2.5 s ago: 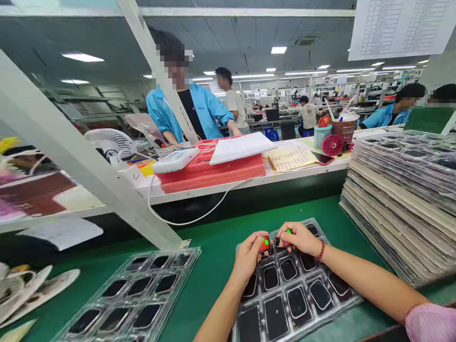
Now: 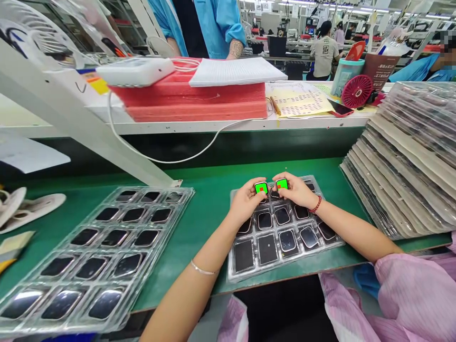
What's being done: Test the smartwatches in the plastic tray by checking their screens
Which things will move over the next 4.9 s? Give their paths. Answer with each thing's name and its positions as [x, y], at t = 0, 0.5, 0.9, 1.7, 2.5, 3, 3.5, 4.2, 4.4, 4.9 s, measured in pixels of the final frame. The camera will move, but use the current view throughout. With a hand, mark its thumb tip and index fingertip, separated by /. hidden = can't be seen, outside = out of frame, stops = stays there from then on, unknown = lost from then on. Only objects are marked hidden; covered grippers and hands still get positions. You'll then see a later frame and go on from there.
square smartwatch with dark screen: [261, 189] [260, 190] [259, 191] [259, 186] [261, 183] [265, 190] [265, 190] [262, 186] [259, 190] [247, 241]
square smartwatch with dark screen: [282, 184] [281, 185] [279, 187] [280, 182] [278, 181] [275, 188] [274, 188] [278, 181] [279, 186] [266, 232]
left hand: [267, 192]/[266, 182] [266, 197]/[266, 183] [267, 194]/[267, 185] [268, 194]/[262, 176] [265, 187]/[263, 176] [268, 190]/[262, 176] [269, 190]/[264, 179] [265, 187]/[265, 179] [267, 193]/[266, 183] [254, 234]/[254, 235]
right hand: [279, 193]/[273, 181] [279, 192]/[273, 181] [280, 192]/[270, 180] [276, 192]/[273, 174] [278, 186]/[272, 173] [273, 191]/[269, 180] [272, 192]/[269, 181] [278, 186]/[273, 176] [279, 191]/[272, 182] [261, 232]/[263, 231]

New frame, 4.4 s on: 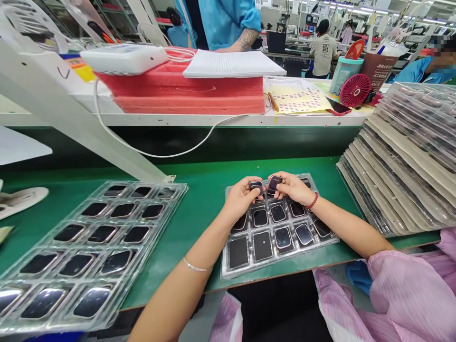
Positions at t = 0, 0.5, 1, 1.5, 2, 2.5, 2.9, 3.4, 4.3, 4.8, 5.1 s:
square smartwatch with dark screen: [255, 187] [242, 238] [235, 251] stops
square smartwatch with dark screen: [275, 183] [262, 229] [260, 237] [259, 245] stops
square smartwatch with dark screen: [283, 237] [283, 237] [283, 237] [267, 187] [263, 186] [263, 187] [264, 191] stops
square smartwatch with dark screen: [304, 234] [303, 234] [303, 233] [284, 177] [279, 182] [280, 180] [282, 185] stops
left hand: [263, 190]/[262, 180] [249, 231]/[249, 231] [287, 245]/[285, 238] [268, 183]/[269, 175] [265, 185]/[267, 179] [267, 189]/[267, 181] [266, 185]/[267, 185] [266, 186]/[266, 183] [265, 188]/[267, 184] [269, 192]/[267, 185] [268, 193]/[267, 186]
right hand: [275, 188]/[268, 179] [256, 229]/[259, 228] [303, 233]/[307, 227] [283, 175]/[281, 170] [279, 182]/[274, 174] [280, 186]/[273, 174] [280, 181]/[273, 179] [281, 187]/[274, 176] [280, 181]/[274, 180] [277, 190]/[273, 182] [278, 191]/[273, 184]

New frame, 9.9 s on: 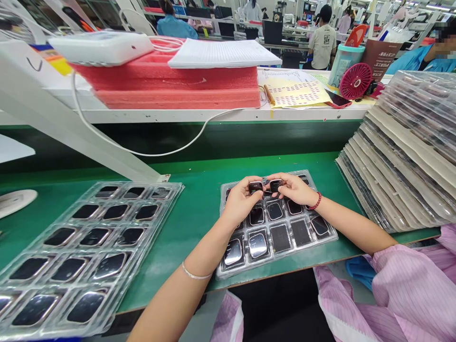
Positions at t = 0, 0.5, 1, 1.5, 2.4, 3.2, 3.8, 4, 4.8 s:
left hand: [264, 193]/[263, 181] [264, 192]/[261, 176] [264, 195]/[262, 177] [257, 199]/[263, 178] [265, 193]/[263, 179] [263, 183]/[263, 185] [263, 187]/[263, 176] stops

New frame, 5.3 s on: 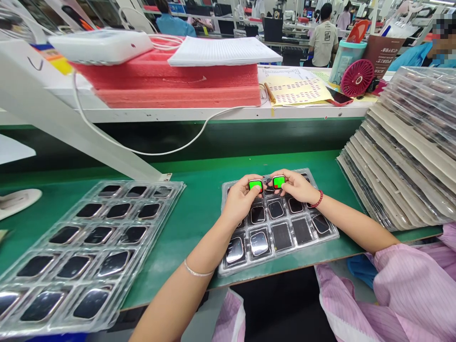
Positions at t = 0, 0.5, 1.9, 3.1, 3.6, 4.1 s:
left hand: [263, 187]/[263, 179] [266, 190]/[263, 174] [264, 193]/[264, 175] [263, 183]/[259, 169] [265, 185]/[259, 172] [267, 187]/[262, 174]
right hand: [279, 188]/[271, 179] [279, 192]/[273, 180] [282, 192]/[269, 179] [279, 181]/[273, 167] [274, 189]/[267, 176] [272, 190]/[266, 177]

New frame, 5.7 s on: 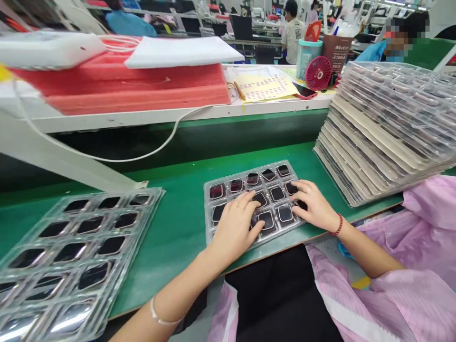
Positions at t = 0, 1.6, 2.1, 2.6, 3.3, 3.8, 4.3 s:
square smartwatch with dark screen: [283, 170] [314, 185] [314, 186] [315, 186] [314, 186] [310, 188] [257, 173]
square smartwatch with dark screen: [217, 191] [217, 191] [217, 191] [217, 191] [217, 191] [218, 194] [238, 180]
clear plastic tray of smartwatches: hidden [36, 278] [40, 273] [50, 269] [44, 266] [35, 279] [35, 279]
left hand: [259, 220]/[259, 208] outside/[1, 335] outside unknown
right hand: [293, 210]/[291, 204] [314, 182]/[313, 181] [315, 183]/[312, 181] [317, 182]/[315, 180] [316, 182]/[314, 181] [308, 186]/[305, 182] [259, 173]/[252, 167]

